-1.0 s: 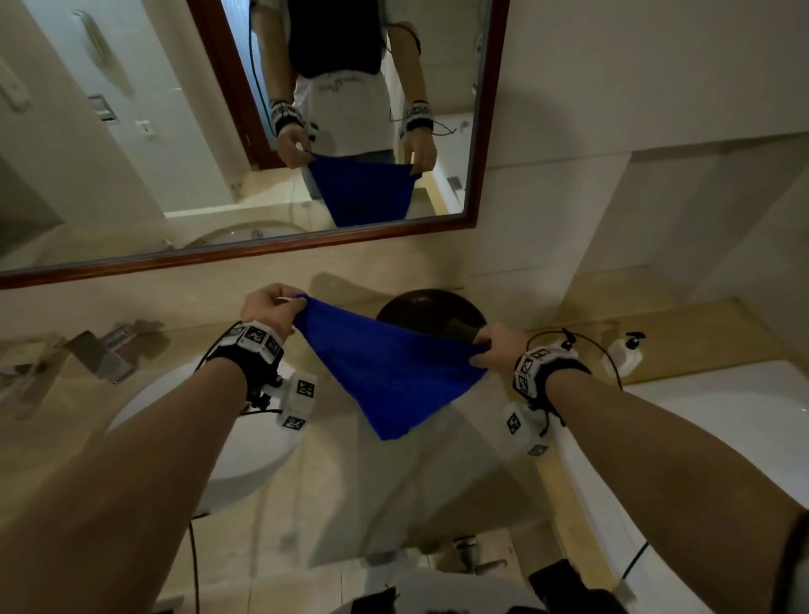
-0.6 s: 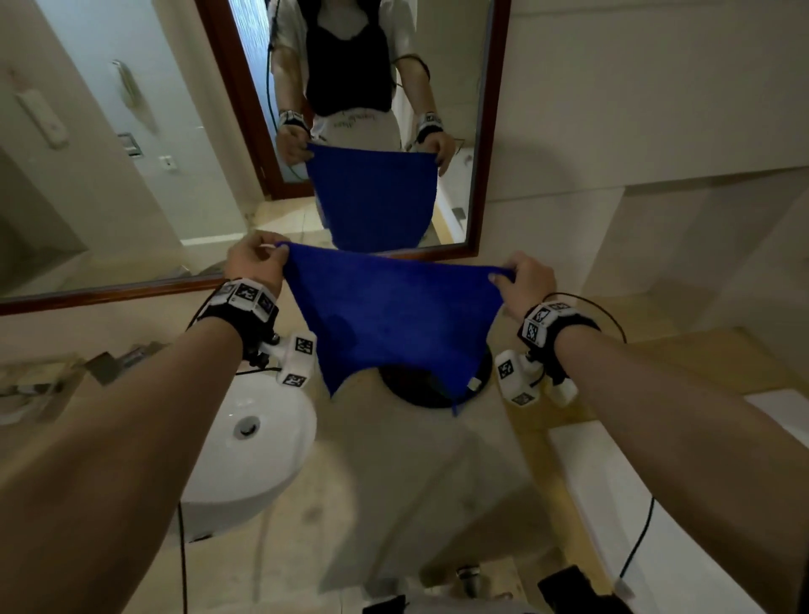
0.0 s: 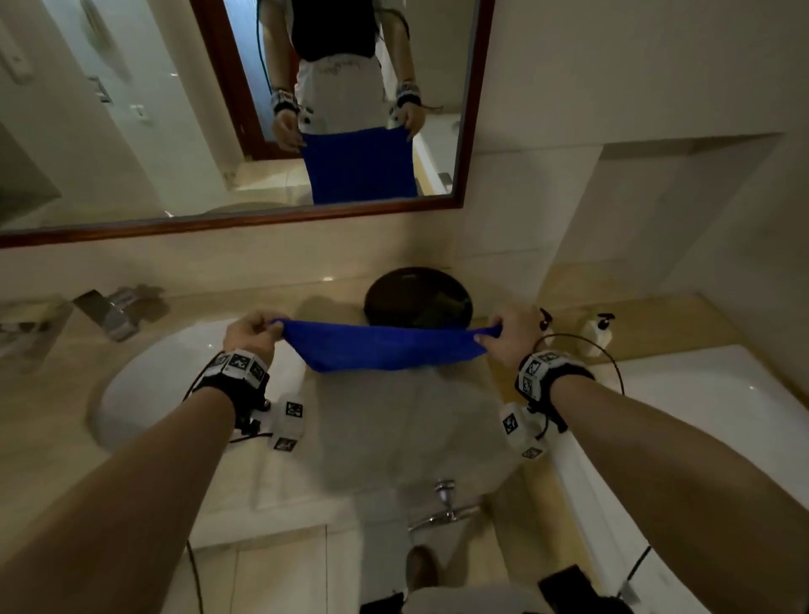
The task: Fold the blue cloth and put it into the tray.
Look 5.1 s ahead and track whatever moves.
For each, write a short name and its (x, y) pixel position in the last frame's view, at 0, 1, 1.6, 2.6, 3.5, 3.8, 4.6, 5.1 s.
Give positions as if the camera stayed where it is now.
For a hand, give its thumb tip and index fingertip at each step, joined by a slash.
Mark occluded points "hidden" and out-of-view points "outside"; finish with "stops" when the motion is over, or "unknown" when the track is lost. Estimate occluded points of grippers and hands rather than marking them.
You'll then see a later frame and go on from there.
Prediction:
blue cloth: (386, 347) (394, 452) (394, 427) (405, 416) (405, 416) (404, 416) (410, 408) (436, 408)
left hand: (279, 328)/(287, 322) (277, 507)/(286, 502) (289, 422)/(294, 423) (298, 411)/(295, 411) (301, 442)/(290, 454) (309, 446)/(303, 443) (302, 437)/(302, 434) (394, 433)/(390, 426)
right hand: (477, 336)/(490, 334) (502, 518)/(491, 516) (494, 424)/(486, 423) (448, 346)/(446, 353) (347, 374)/(339, 370) (324, 377)/(315, 376) (326, 376)/(324, 372) (411, 375)/(408, 375)

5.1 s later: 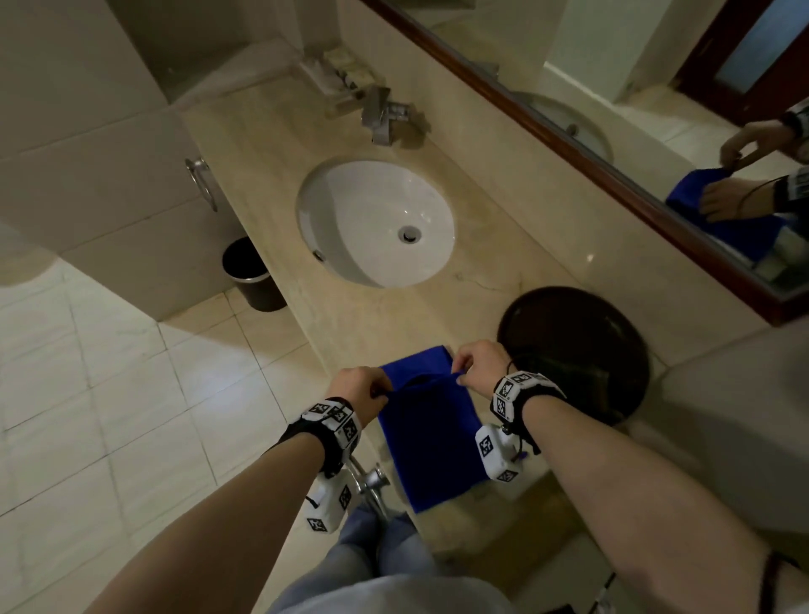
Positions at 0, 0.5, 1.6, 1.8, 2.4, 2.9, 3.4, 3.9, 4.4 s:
blue cloth: (432, 428) (441, 437) (423, 396) (408, 350) (410, 361) (413, 373) (413, 377) (465, 325) (575, 328)
left hand: (383, 394)/(390, 387) (416, 472)/(424, 463) (373, 360)/(368, 353) (361, 317)/(357, 312) (367, 337)/(375, 331) (381, 392)/(388, 386) (381, 371)/(374, 355) (434, 301)/(430, 306) (553, 309)/(541, 297)
right hand: (460, 384)/(454, 378) (507, 447)/(493, 451) (433, 339)/(439, 338) (422, 303)/(428, 299) (451, 334)/(439, 331) (462, 390)/(450, 386) (437, 357)/(440, 346) (495, 312)/(502, 317) (614, 327)/(624, 320)

